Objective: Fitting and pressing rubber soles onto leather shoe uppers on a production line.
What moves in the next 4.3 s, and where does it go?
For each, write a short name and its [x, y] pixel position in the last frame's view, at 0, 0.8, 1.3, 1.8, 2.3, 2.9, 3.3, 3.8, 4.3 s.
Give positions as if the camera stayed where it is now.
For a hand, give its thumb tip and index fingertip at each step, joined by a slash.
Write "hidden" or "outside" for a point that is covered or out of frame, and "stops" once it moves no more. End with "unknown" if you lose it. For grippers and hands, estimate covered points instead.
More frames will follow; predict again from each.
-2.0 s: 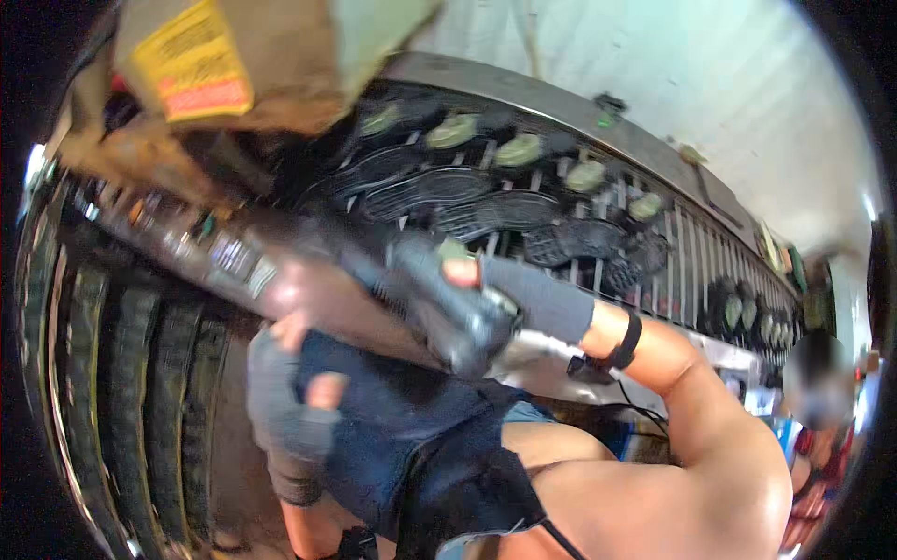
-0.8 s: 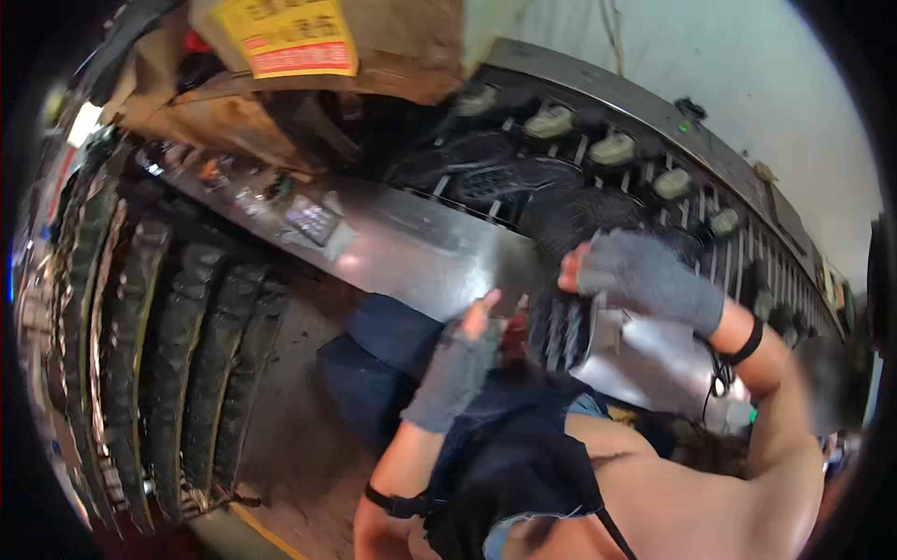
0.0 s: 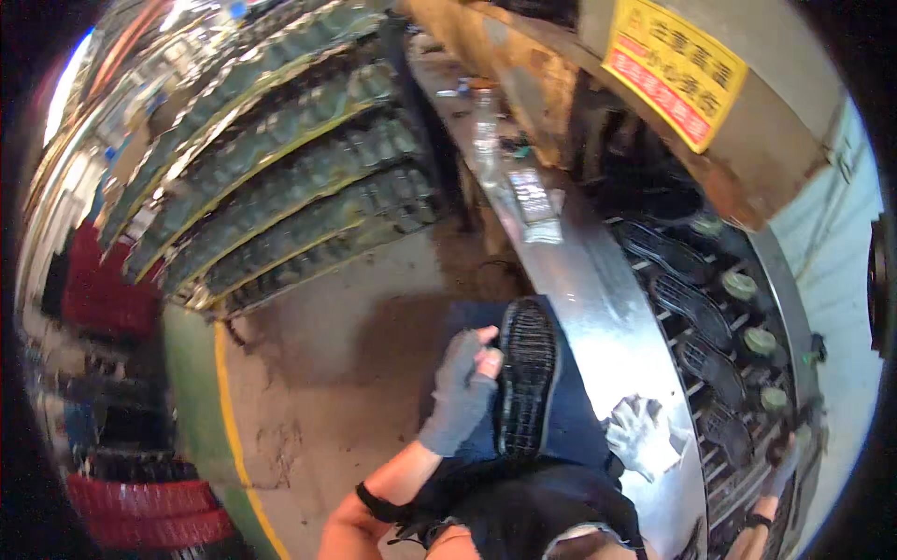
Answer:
black rubber sole: [527, 378] [504, 375] [505, 333] [497, 347] [510, 333] [508, 380] [580, 344] [480, 321] [520, 372]
black leather upper on green last: [778, 445] [546, 385] [545, 368] [530, 382] [520, 389] [488, 417] [556, 404] [523, 335] [565, 360]
left hand: [492, 355]/[491, 331] [499, 296]/[514, 283] [470, 274]/[515, 261] [471, 289]/[523, 268] [509, 423]/[496, 301] [411, 422]/[445, 328] [539, 397]/[531, 321] [529, 328]/[464, 272] [575, 422]/[526, 339]
right hand: [772, 419]/[766, 415] [589, 382]/[546, 388] [588, 351]/[533, 364] [574, 358]/[524, 365] [559, 366]/[516, 382] [530, 421]/[523, 385] [602, 336]/[619, 265] [520, 414]/[570, 326] [562, 435]/[592, 361]

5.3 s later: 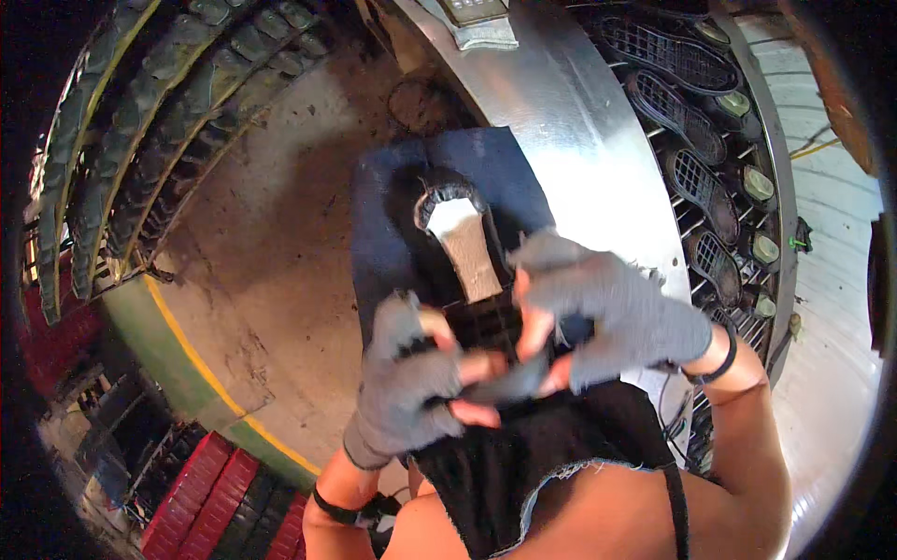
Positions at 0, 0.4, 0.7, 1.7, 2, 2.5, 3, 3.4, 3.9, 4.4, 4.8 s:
black rubber sole: [498, 357] [470, 223] [451, 195] [465, 400] [677, 282] [719, 387] hidden hidden hidden hidden hidden
black leather upper on green last: [467, 259] [480, 273] [471, 246] [508, 380] [703, 294] [736, 390] hidden hidden hidden hidden hidden
black rubber sole: [713, 266] [713, 266] [713, 266] [713, 266] [713, 266] [713, 266] [755, 323] [531, 219] [503, 262] [503, 262] [488, 300]
black leather upper on green last: [760, 249] [760, 249] [760, 249] [760, 249] [760, 249] [760, 249] [760, 249] [760, 249] [807, 403] [477, 267] [560, 243]
left hand: [488, 398]/[485, 333] [470, 263]/[434, 204] [451, 235]/[418, 178] [499, 281]/[370, 176] [472, 260]/[482, 172] [344, 242]/[358, 216] [590, 268]/[580, 244] [518, 247]/[549, 244] [421, 268]/[410, 231] [488, 235]/[489, 164] [509, 160]/[501, 135]
right hand: [542, 373]/[524, 324] [498, 247]/[498, 209] [479, 215]/[468, 167] [521, 381]/[474, 307] [728, 292]/[712, 269] [716, 400]/[732, 397] [741, 338]/[740, 314] [754, 298]/[767, 294] [772, 310]/[788, 303] [569, 377]/[565, 284] [655, 293]/[583, 290]

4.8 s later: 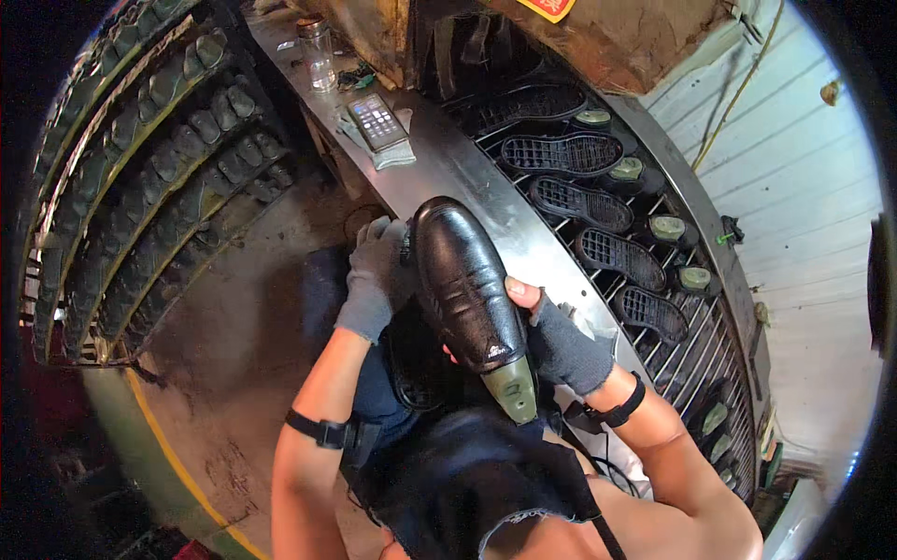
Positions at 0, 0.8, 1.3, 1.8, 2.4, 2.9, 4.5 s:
black rubber sole: [413, 343] [338, 298] [344, 277] [353, 333] [402, 285] [346, 283] [402, 365]
black leather upper on green last: [467, 294] [405, 323] [397, 344] [351, 399] [476, 356] [398, 290] [367, 287]
left hand: [409, 234]/[403, 219] [289, 233]/[362, 190] [357, 344]/[353, 236] [288, 435]/[269, 285] [457, 364]/[418, 249] [405, 302]/[315, 239] [379, 357]/[364, 314]
right hand: [508, 276]/[464, 298] [448, 293]/[409, 315] [435, 311]/[407, 341] [402, 358]/[412, 324] [443, 323]/[419, 206] [446, 363]/[457, 273] [407, 341]/[402, 308]

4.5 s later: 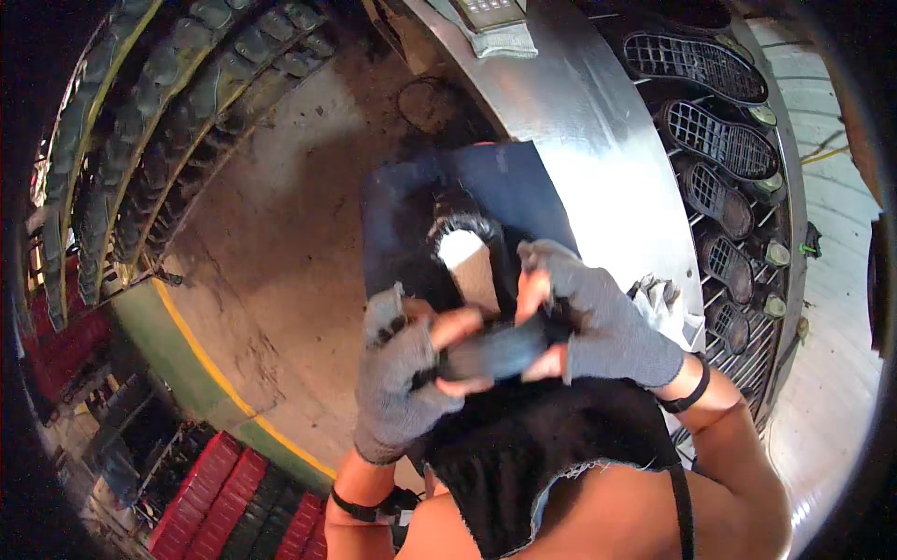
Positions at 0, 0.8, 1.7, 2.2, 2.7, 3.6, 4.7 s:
black rubber sole: [493, 350] [469, 280] [745, 372] hidden hidden hidden hidden
black leather upper on green last: [469, 266] [474, 336] [760, 378] hidden hidden hidden hidden
black rubber sole: [727, 323] [727, 323] [727, 323] [745, 334] [602, 278] [544, 328] [445, 344]
black leather upper on green last: [769, 307] [769, 307] [769, 307] [769, 307] [769, 307] [727, 268] [515, 327]
left hand: [483, 376]/[469, 321] [484, 343]/[428, 202] [382, 307]/[386, 284] [525, 295]/[530, 267] [594, 287]/[600, 271] [584, 265]/[568, 189] [329, 300]/[459, 145]
right hand: [527, 372]/[525, 320] [510, 317]/[462, 223] [760, 367]/[763, 369] [739, 345]/[743, 328] [780, 294]/[790, 285] [730, 339]/[731, 300] [584, 322]/[516, 320]

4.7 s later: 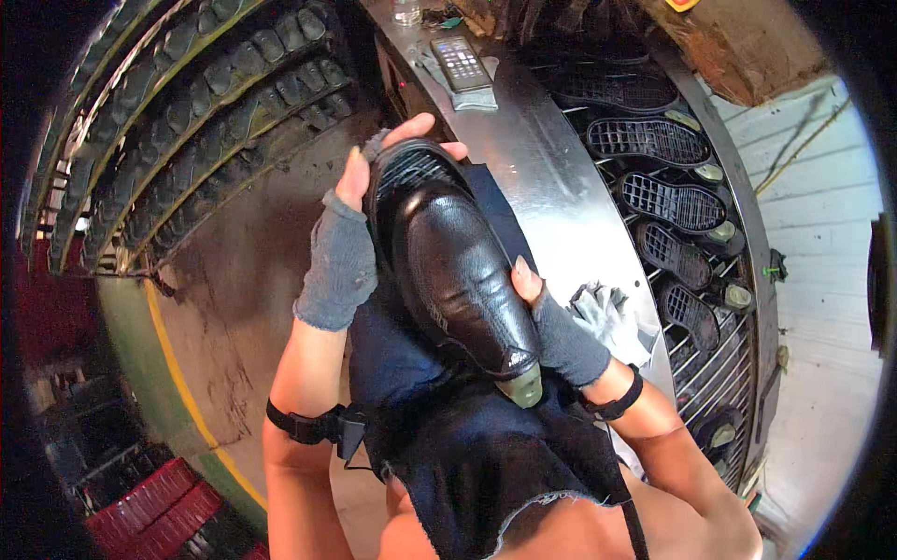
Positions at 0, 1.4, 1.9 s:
black leather upper on green last: [462, 280] [468, 275] [393, 275]
left hand: [346, 142]/[423, 117] [371, 146]/[450, 125] [368, 303]/[327, 146]
right hand: [512, 252]/[463, 272] [525, 249]/[469, 271] [447, 266]/[434, 317]

